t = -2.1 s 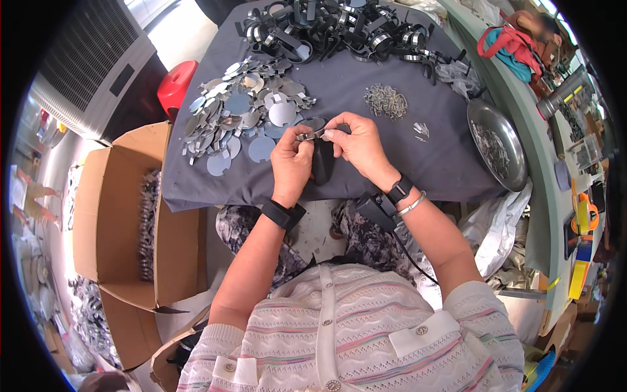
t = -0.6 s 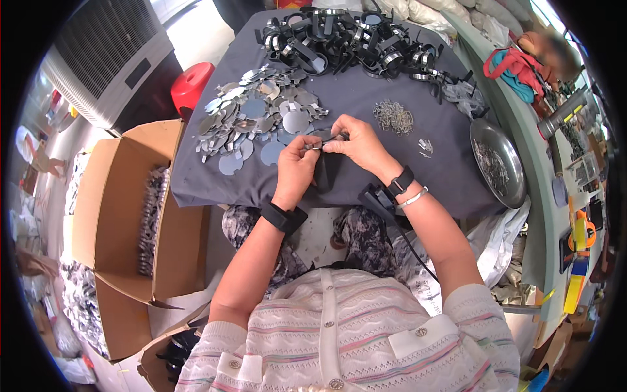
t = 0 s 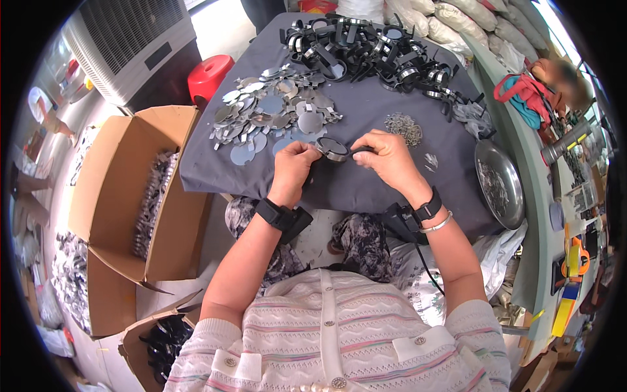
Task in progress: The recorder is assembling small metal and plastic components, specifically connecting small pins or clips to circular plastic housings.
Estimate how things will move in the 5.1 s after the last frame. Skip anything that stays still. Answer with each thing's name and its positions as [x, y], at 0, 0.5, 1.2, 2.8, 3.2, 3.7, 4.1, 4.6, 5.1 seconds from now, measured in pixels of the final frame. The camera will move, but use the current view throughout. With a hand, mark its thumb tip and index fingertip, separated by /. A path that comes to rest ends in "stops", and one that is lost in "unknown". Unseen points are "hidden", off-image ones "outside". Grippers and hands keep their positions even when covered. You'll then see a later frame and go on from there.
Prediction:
black plastic ring housing with handle and chrome band: hidden hidden hidden hidden [194, 327] [125, 276] [278, 180] [342, 148] [338, 150]
left hand: [317, 152]/[317, 153] [314, 153]/[314, 156] [314, 159]/[304, 155] [203, 351]/[199, 354] [196, 335]/[200, 338] [127, 287]/[130, 287] [260, 187]/[263, 182] [341, 165]/[331, 134] [344, 166]/[338, 144]
right hand: [356, 159]/[355, 151] [329, 157]/[331, 146] [332, 146]/[337, 141] [368, 112]/[371, 108] [363, 105]/[363, 100] [284, 166]/[276, 166] [317, 188]/[307, 204] [341, 176]/[338, 172] [322, 101]/[311, 94]

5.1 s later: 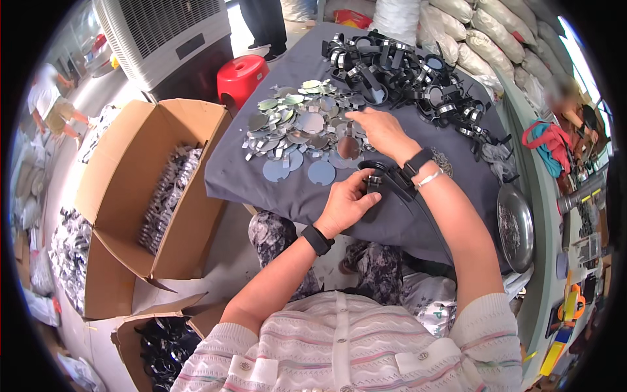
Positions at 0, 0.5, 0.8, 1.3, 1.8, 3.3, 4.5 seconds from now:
round metal lid with tab: hidden [374, 141] [383, 153] [371, 164] [377, 169] stops
left hand: [376, 197]/[373, 173] [374, 196]/[370, 171] [372, 193]/[362, 155] [378, 193]/[376, 164] [378, 195]/[373, 161] [367, 178]/[371, 174] [367, 178]/[372, 174]
right hand: [362, 125]/[352, 116] [390, 140]/[393, 140] [401, 159]/[406, 157] [387, 183]/[388, 179] [390, 179]/[390, 173] [414, 183]/[417, 179] [425, 182]/[427, 177]

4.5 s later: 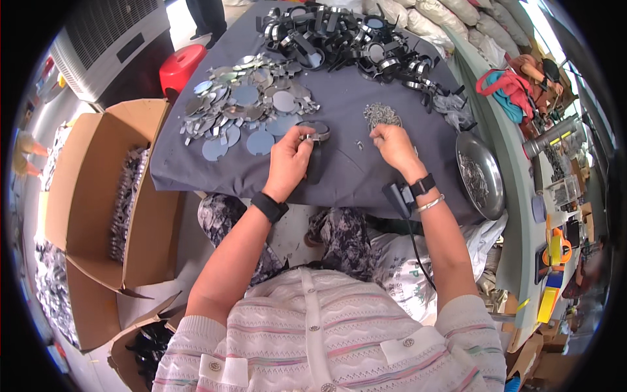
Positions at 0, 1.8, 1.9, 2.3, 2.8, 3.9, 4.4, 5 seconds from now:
small wire spring: hidden [367, 139] [367, 140] [371, 147] [368, 140] [313, 141] [305, 140] hidden
right hand: [373, 138]/[375, 133] [369, 133]/[370, 133] [369, 138]/[371, 137] [376, 149]/[377, 143] [376, 140]/[375, 138] [322, 141]/[325, 138] [312, 142]/[317, 140] [416, 150]/[416, 149]

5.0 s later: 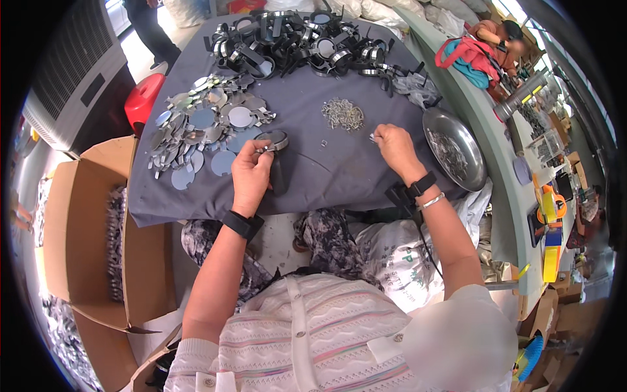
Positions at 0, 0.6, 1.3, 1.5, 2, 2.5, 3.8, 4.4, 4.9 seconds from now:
black plastic ring housing with handle and chrome band: [276, 148] [283, 152] [271, 150] [268, 152] [270, 150] [283, 156] [279, 151] [274, 156] [269, 163]
round metal lid with tab: [274, 138] [280, 145] [269, 139] [265, 141] [267, 140] [278, 150] [279, 148] [275, 151] [269, 160]
small metal hinge pin: [373, 137] [337, 142] [282, 152] [274, 151] [271, 150] hidden hidden hidden hidden
left hand: [269, 152]/[272, 146] [279, 162]/[279, 152] [265, 155]/[267, 148] [262, 155]/[265, 149] [262, 155]/[264, 149] [273, 161]/[274, 154] [267, 152]/[263, 156] [259, 158]/[257, 158] [265, 167]/[264, 168]
right hand: [378, 137]/[378, 136] [385, 142]/[385, 146] [289, 146]/[289, 147] [279, 149]/[279, 149] [276, 148]/[276, 151] [290, 158]/[292, 157] [312, 151]/[306, 148] [298, 159]/[296, 153] [279, 170]/[281, 160]

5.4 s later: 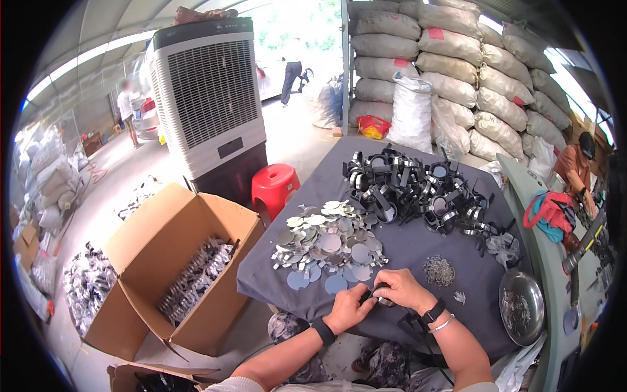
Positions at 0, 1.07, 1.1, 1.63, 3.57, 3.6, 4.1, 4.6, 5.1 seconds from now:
black plastic ring housing with handle and chrome band: hidden hidden hidden hidden hidden hidden hidden [172, 330] [340, 319]
left hand: [375, 299]/[368, 291] [440, 202]/[434, 171] [442, 205]/[437, 171] [98, 115]/[100, 66] outside outside outside [167, 327]/[165, 320] [342, 295]/[338, 301]
right hand: [376, 294]/[380, 285] [407, 312]/[414, 311] [407, 313]/[414, 311] [407, 305]/[413, 304] [397, 305]/[402, 301] [399, 304]/[403, 300] [398, 297]/[403, 299] [396, 294]/[394, 291] [365, 331]/[362, 319]

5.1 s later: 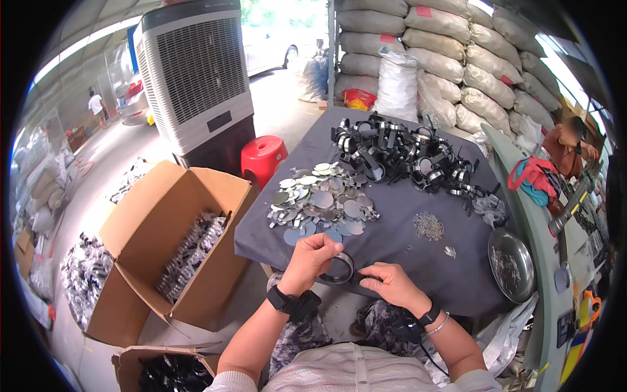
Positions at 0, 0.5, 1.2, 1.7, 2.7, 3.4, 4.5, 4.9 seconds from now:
black plastic ring housing with handle and chrome band: [338, 269] [368, 241] [372, 243] stops
round metal lid with tab: hidden hidden [370, 210] [381, 202] [373, 234] stops
small wire spring: [409, 247] [409, 247] hidden hidden hidden hidden hidden [384, 245]
left hand: [338, 245]/[335, 251] [355, 248]/[349, 231] [373, 260]/[370, 240] [375, 260]/[370, 238] [376, 258]/[362, 226] [379, 258]/[378, 238] [369, 249]/[373, 243] [369, 245]/[374, 240]
right hand: [362, 281]/[358, 271] [376, 261]/[379, 269] [381, 214]/[373, 206] [389, 206]/[391, 205] [384, 240]/[386, 238] [383, 250]/[383, 246] [409, 255]/[411, 255] [389, 244]/[390, 244]

